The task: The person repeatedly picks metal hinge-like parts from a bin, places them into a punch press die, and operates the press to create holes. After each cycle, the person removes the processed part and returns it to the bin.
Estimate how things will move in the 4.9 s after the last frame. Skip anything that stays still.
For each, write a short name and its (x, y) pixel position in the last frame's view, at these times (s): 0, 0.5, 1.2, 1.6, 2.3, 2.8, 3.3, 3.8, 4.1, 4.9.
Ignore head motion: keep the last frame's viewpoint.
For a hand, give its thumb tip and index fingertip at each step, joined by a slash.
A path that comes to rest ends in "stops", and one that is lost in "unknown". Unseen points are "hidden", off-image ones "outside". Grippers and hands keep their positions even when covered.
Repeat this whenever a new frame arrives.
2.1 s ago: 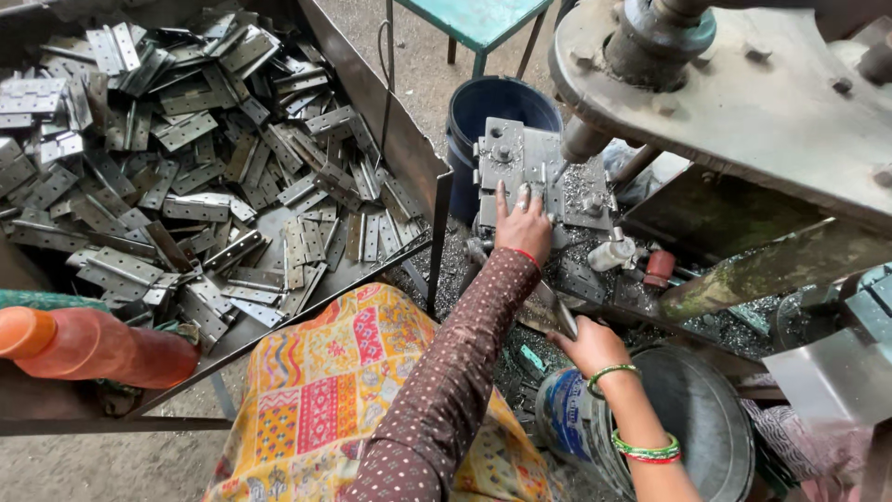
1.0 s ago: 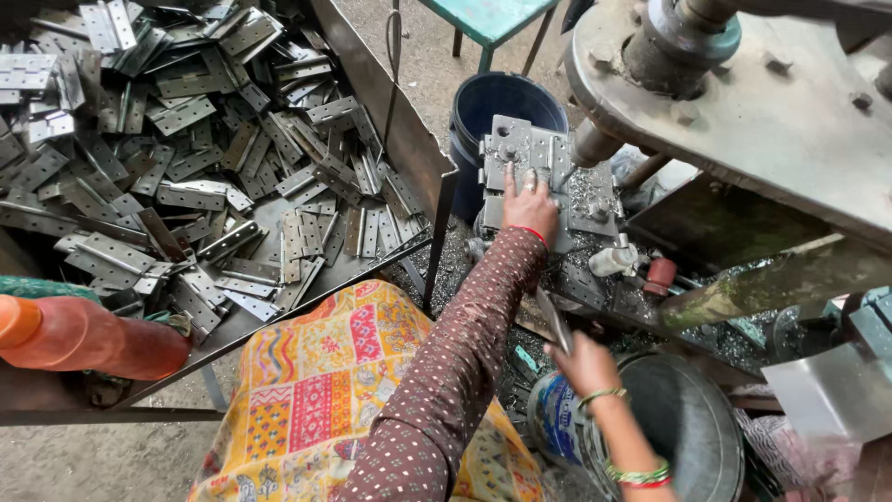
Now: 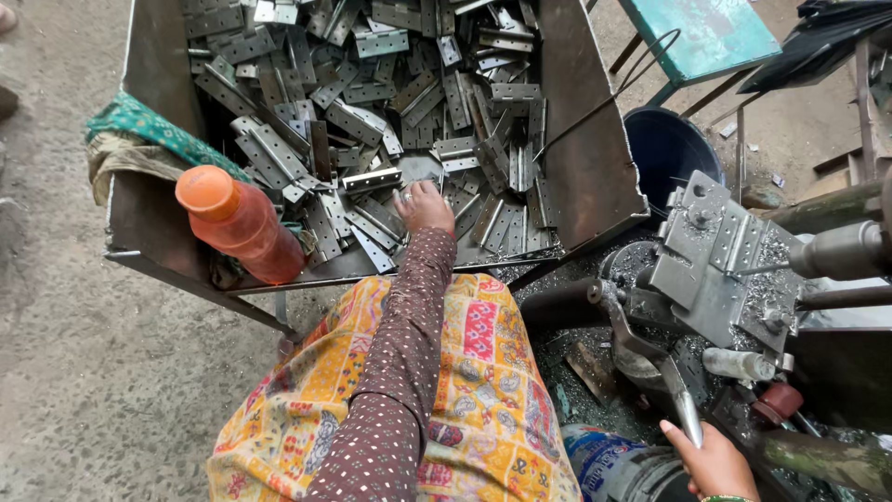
metal lever handle: (679, 397) (649, 393) (636, 378) (615, 389) (624, 384) (626, 385) (616, 390) (613, 387) (635, 380) (631, 381)
steel hinge: (734, 241) (734, 241) (734, 241) (734, 241) (741, 226) (746, 211) hidden hidden hidden hidden
steel hinge: (422, 195) (597, 209) (686, 284) (696, 275) (690, 268) (697, 251) (706, 237) (716, 220) hidden hidden
steel hinge: hidden hidden hidden hidden hidden hidden hidden hidden (706, 326) (673, 276)
left hand: (445, 200)/(427, 185) (571, 240)/(577, 227) (677, 315)/(652, 289) (677, 294)/(666, 271) (669, 293)/(658, 280) (669, 288)/(663, 283) (671, 285)/(659, 283) (684, 271)/(669, 266) (652, 333)/(660, 315) (658, 313)/(655, 268)
right hand: (664, 423)/(679, 439) (634, 410)/(650, 431) (621, 393)/(644, 409) (593, 407)/(611, 416) (602, 403)/(622, 412) (605, 402)/(624, 417) (596, 407)/(615, 424) (597, 410)/(614, 424) (621, 395)/(639, 411) (615, 394)/(633, 410)

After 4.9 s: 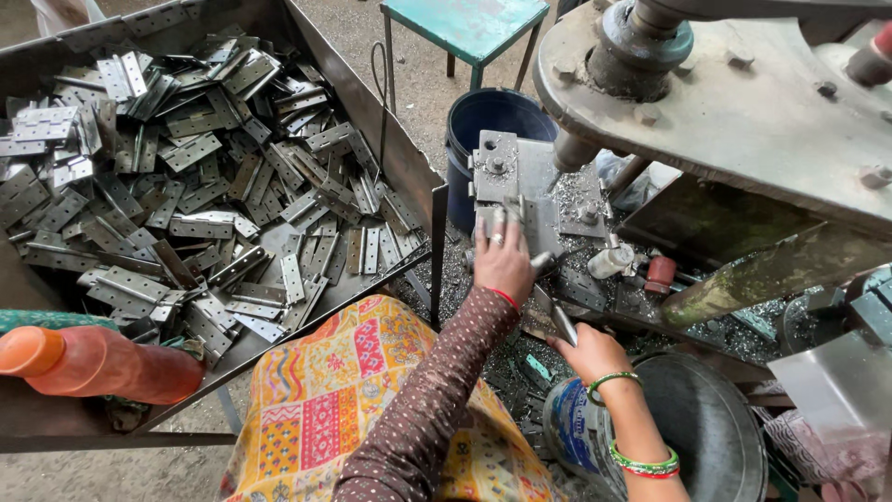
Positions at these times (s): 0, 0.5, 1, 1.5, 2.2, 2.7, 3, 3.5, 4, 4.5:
metal lever handle: (559, 319) (549, 337) (554, 336) (555, 332) (573, 334) (594, 309) (604, 311) (587, 317) (562, 325) (559, 317)
steel hinge: (513, 220) (535, 205) (537, 190) (535, 174) stops
tarnished steel hinge: hidden hidden hidden hidden hidden (309, 270) (298, 282) (358, 230) (514, 215) (517, 228)
left hand: (539, 253)/(520, 220) (541, 234)/(532, 218) (542, 225)/(534, 217) (541, 216)/(537, 218) (543, 227)/(535, 218) (317, 269)/(312, 264) (302, 273)/(298, 265) (350, 260)/(345, 233) (503, 235)/(510, 210) (538, 266)/(513, 237)
right hand: (549, 337)/(574, 342) (545, 356)/(568, 359) (551, 355)/(573, 356) (553, 354)/(575, 359) (565, 362)/(587, 372) (596, 339)/(620, 349) (606, 342)/(629, 354) (586, 346)/(608, 357) (555, 345)/(580, 351) (549, 339)/(576, 344)

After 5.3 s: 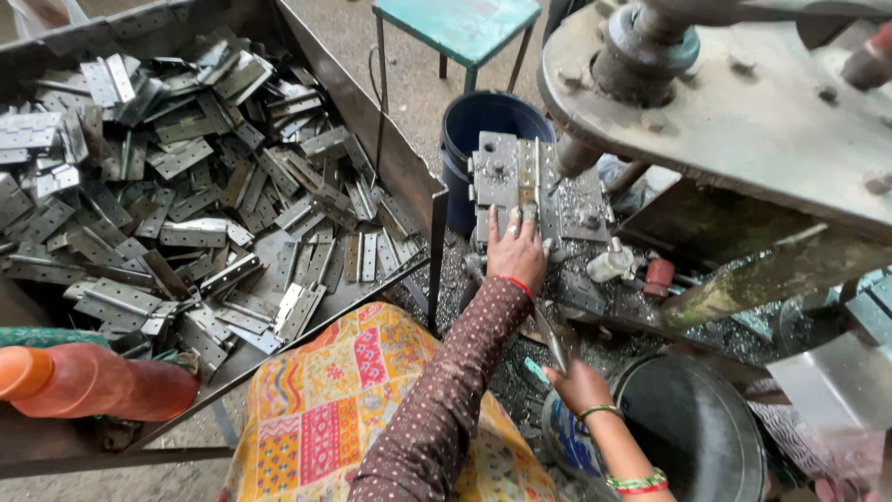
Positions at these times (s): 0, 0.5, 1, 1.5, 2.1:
metal lever handle: (551, 339) (553, 343) (551, 342) (551, 341) (560, 321)
tarnished steel hinge: (534, 206) (536, 192) (534, 180) (536, 165) hidden
left hand: (538, 245)/(532, 235) (538, 229)/(532, 229) (538, 222)/(533, 227) (541, 208)/(533, 212) (553, 264)/(552, 260)
right hand: (545, 364)/(567, 367) (544, 365)/(566, 367) (544, 367)/(565, 371) (544, 364)/(567, 369) (551, 341)/(575, 343)

